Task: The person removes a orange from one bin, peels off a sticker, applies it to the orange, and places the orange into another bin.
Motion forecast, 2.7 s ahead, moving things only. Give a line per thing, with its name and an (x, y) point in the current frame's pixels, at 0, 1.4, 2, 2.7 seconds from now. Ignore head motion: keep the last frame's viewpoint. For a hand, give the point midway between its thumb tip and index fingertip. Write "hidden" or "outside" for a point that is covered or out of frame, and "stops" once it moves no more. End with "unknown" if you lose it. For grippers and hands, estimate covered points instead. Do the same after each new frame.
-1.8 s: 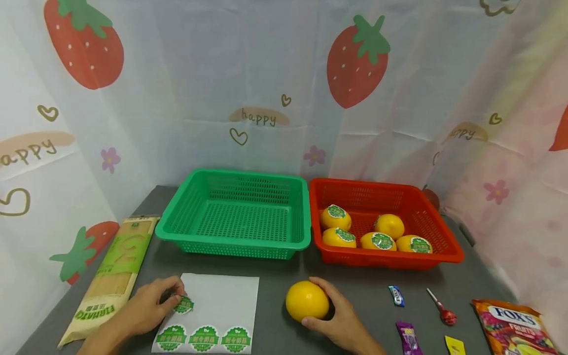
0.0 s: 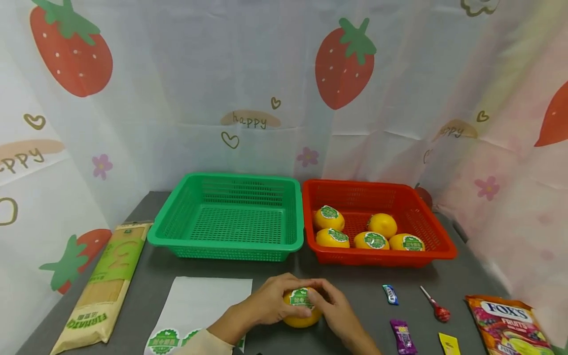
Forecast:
orange: (302, 307) (303, 301) (336, 238) hidden
round green and white sticker: (301, 298) (305, 289) (336, 225) hidden
left hand: (307, 283) (307, 290) (336, 230) unknown
right hand: (301, 278) (414, 231) (421, 238) unknown

